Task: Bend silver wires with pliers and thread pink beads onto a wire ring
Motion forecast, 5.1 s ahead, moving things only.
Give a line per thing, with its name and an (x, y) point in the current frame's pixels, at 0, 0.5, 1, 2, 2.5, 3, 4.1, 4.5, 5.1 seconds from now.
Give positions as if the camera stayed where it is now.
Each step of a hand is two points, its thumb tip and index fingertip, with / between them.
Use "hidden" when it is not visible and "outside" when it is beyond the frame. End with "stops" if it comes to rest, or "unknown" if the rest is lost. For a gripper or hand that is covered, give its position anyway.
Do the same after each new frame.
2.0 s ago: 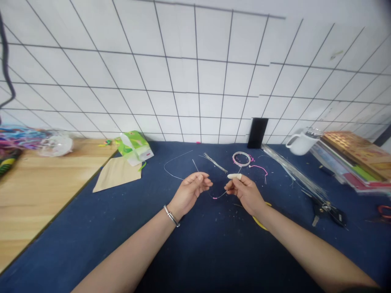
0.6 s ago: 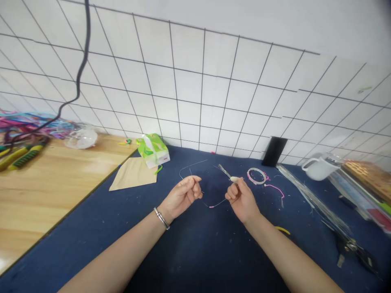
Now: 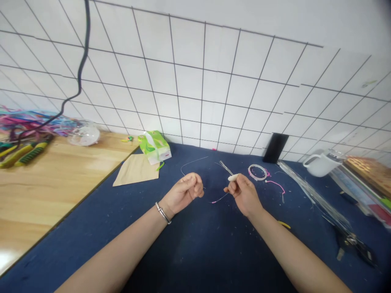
thin silver wire loop with pink beads: (214, 202) (213, 215) (217, 219) (215, 217) (214, 213) (223, 215) (221, 222) (225, 222) (231, 223)
left hand: (197, 178)/(200, 182) (207, 187)/(211, 188) (212, 203)/(216, 202) (209, 203)/(211, 211) (210, 204)/(207, 212) (217, 200)/(223, 203) (217, 193)/(221, 200) (219, 195)/(222, 200) (224, 199)/(230, 201)
right hand: (240, 176)/(233, 179) (227, 187)/(220, 187) (221, 203)/(217, 199) (224, 202)/(220, 203) (221, 204)/(220, 206) (228, 196)/(224, 197) (229, 193)/(227, 190) stops

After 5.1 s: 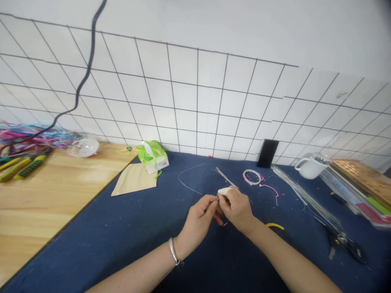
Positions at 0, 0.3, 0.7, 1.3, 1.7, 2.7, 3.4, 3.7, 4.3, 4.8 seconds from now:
thin silver wire loop with pink beads: (224, 225) (227, 223) (222, 223) (212, 219) (210, 216) (208, 217) (209, 225) (212, 227) (217, 231) (226, 235)
left hand: (217, 202)/(223, 204) (219, 205)/(221, 192) (216, 203)/(219, 191) (213, 198)/(215, 187) (210, 195)/(214, 198) (213, 198)/(212, 205) (212, 197)/(212, 203) (213, 196)/(211, 203) (213, 199)/(211, 204) (216, 203)/(210, 209)
right hand: (223, 196)/(221, 196) (224, 195)/(221, 196) (221, 196)/(218, 196) (221, 195)/(217, 198) (217, 202)/(220, 184) (222, 201)/(217, 189) (220, 202)/(215, 193) (221, 202)/(217, 191) stops

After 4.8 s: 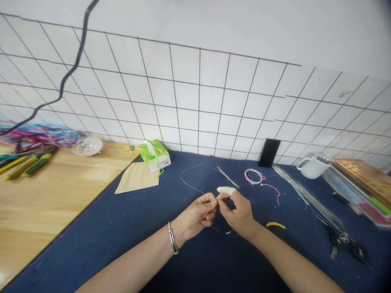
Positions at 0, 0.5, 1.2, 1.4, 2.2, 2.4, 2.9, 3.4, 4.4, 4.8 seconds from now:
thin silver wire loop with pink beads: (228, 233) (222, 237) (219, 229) (224, 223) (225, 225) (226, 227) (222, 232) (222, 237) (223, 228) (219, 232)
left hand: (217, 201)/(211, 207) (217, 199)/(213, 205) (207, 193)/(213, 197) (211, 195)/(216, 191) (215, 198)/(215, 202) (216, 198)/(215, 202) (214, 198)/(213, 202) stops
right hand: (222, 200)/(220, 191) (221, 199)/(222, 191) (223, 194)/(223, 188) (225, 192)/(226, 184) (223, 193)/(223, 189) (222, 195)/(221, 190) (220, 200)/(217, 194) (219, 204)/(213, 195) stops

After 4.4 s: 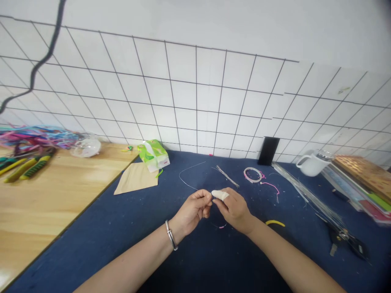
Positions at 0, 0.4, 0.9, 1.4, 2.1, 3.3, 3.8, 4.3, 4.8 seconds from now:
thin silver wire loop with pink beads: (221, 227) (217, 231) (216, 229) (219, 226) (221, 228) (213, 226) (206, 231) (210, 228) (208, 228)
left hand: (212, 197)/(209, 200) (212, 197)/(210, 199) (213, 205)/(211, 204) (217, 202)/(218, 202) (215, 200)/(217, 201) (210, 201)/(213, 203) (208, 205)/(211, 209) (209, 201)/(212, 202) (209, 201)/(213, 202)
right hand: (219, 202)/(214, 194) (218, 202)/(213, 193) (220, 204)/(215, 198) (221, 200)/(220, 202) (220, 200)/(217, 197) (217, 201)/(215, 200) (217, 207)/(219, 211) (218, 202)/(216, 201) (218, 201)/(219, 205)

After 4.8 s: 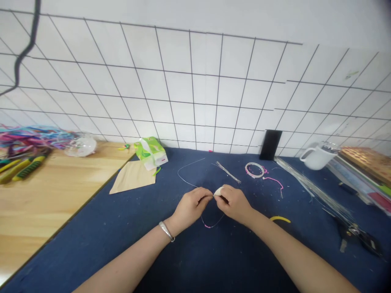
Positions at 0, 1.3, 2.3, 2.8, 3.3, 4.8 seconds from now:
thin silver wire loop with pink beads: (208, 226) (201, 228) (210, 223) (212, 227) (211, 231) (229, 245)
left hand: (209, 197)/(214, 198) (204, 204)/(211, 203) (206, 200)/(214, 192) (207, 199)/(215, 195) (208, 198)/(212, 197) (224, 214)/(224, 219)
right hand: (219, 197)/(219, 201) (216, 202)/(219, 209) (218, 197)/(218, 204) (218, 198)/(217, 203) (217, 197)/(220, 206) (234, 214)/(235, 221)

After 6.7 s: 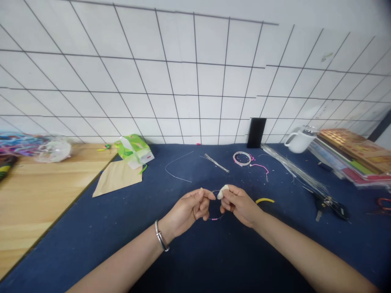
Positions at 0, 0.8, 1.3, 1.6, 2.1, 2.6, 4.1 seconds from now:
thin silver wire loop with pink beads: (214, 219) (207, 222) (212, 218) (206, 219) (203, 223) (214, 215) (210, 214)
right hand: (225, 191)/(222, 197) (221, 194)/(218, 202) (225, 188)/(225, 198) (223, 190)/(222, 201) (218, 193)/(217, 204) (227, 186)/(226, 195) (221, 191)/(221, 200)

